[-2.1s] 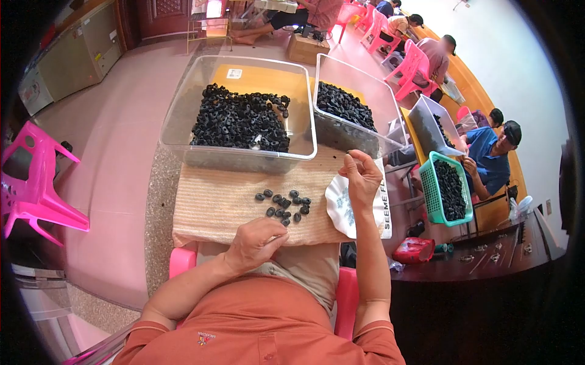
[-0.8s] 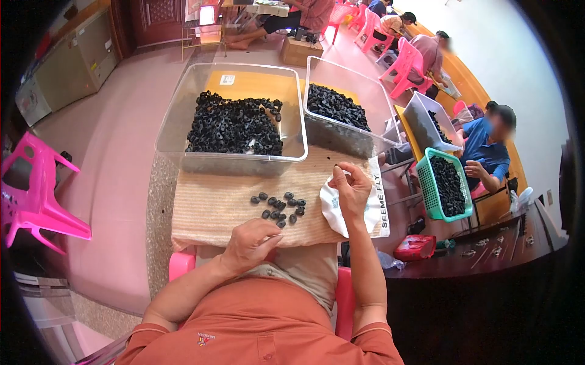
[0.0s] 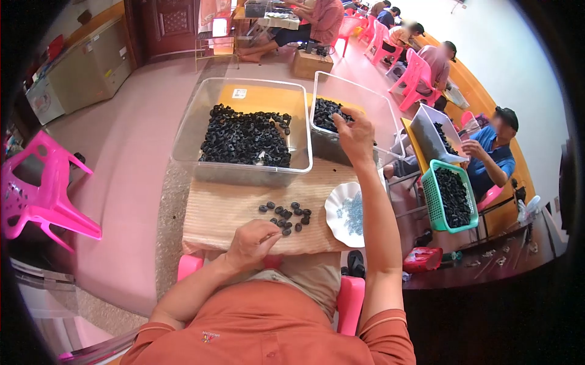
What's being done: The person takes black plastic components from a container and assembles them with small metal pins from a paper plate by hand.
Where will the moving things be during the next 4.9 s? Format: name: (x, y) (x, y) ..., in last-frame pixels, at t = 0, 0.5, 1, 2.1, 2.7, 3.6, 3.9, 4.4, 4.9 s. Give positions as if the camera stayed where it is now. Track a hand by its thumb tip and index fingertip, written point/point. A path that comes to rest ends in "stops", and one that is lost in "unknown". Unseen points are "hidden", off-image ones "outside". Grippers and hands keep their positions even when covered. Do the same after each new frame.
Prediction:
black oval plastic shell: hidden hidden hidden (299, 207) (291, 224) (288, 233) (288, 234) (294, 239) (295, 243)
left hand: (278, 236)/(276, 232) (275, 233)/(274, 226) (296, 223)/(296, 215) (298, 212)/(303, 205) (294, 228)/(296, 219) (290, 238)/(290, 230) (290, 238)/(291, 231) (294, 243)/(294, 234) (297, 248)/(296, 238)
right hand: (338, 119)/(344, 111) (366, 193)/(368, 188) (360, 231)/(362, 227) (360, 241)/(362, 236) (352, 224)/(348, 220) (342, 223)/(343, 221) (345, 219)/(345, 213) (307, 240)/(309, 237) (300, 247)/(300, 240)

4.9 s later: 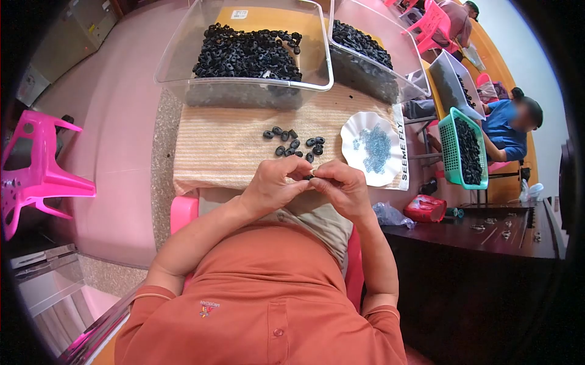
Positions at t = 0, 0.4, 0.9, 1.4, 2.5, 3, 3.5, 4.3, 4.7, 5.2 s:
black oval plastic shell: (308, 177) (298, 163) (285, 145) (283, 144) (292, 153) (294, 153) (292, 153) (286, 149) stops
black oval plastic shell: hidden hidden hidden (300, 129) (303, 150) (305, 147) hidden hidden hidden hidden
left hand: (310, 184)/(309, 170) (304, 178)/(304, 167) (286, 150)/(284, 142) (285, 149)/(282, 142) (293, 159)/(292, 148) (291, 158)/(290, 150) (292, 159)/(290, 151) (286, 153)/(283, 146) (288, 154)/(286, 149) (290, 152)/(287, 148)
right hand: (314, 182)/(315, 174) (312, 183)/(310, 172) (296, 136)/(297, 130) (300, 134)/(298, 123) (307, 151)/(304, 144) (310, 148)/(310, 141) (305, 73)/(305, 69) (273, 88)/(272, 86) (274, 86)/(273, 85) (267, 88)/(267, 84)

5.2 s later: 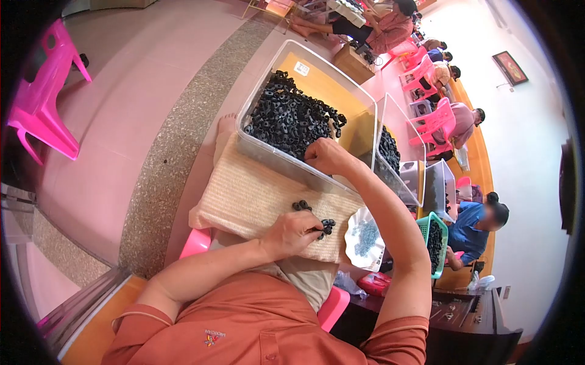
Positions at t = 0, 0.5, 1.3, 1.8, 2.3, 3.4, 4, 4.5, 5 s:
black oval plastic shell: (319, 230) (320, 228) (317, 225) (315, 222) (320, 227) (320, 239) (319, 241) stops
black plastic mating piece: hidden hidden (331, 144) (356, 192) (327, 226) (321, 238) (322, 242) (323, 244) (325, 247)
left hand: (319, 233)/(318, 229) (319, 232)/(318, 228) (316, 230)/(317, 224) (317, 226)/(317, 220) (319, 232)/(320, 225) (319, 243)/(322, 235) (318, 246)/(321, 236) (320, 247)/(322, 238) (318, 249)/(323, 241)
right hand: (309, 164)/(309, 159) (306, 166)/(308, 162) (318, 145)/(317, 142) (353, 196)/(355, 189) (325, 232)/(329, 226) (320, 243)/(322, 238) (321, 246)/(322, 240) (322, 248)/(324, 244) (324, 252)/(325, 246)

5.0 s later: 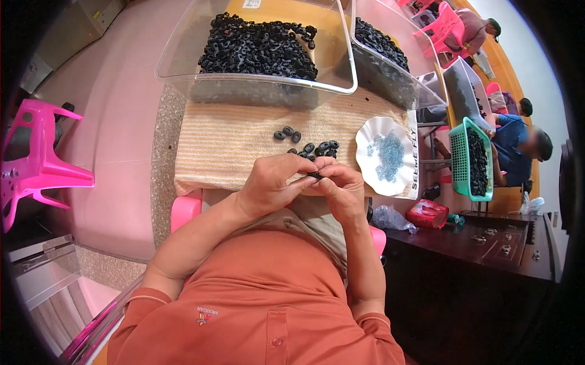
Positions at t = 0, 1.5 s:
right hand: (320, 183)/(319, 175) (324, 178)/(321, 158)

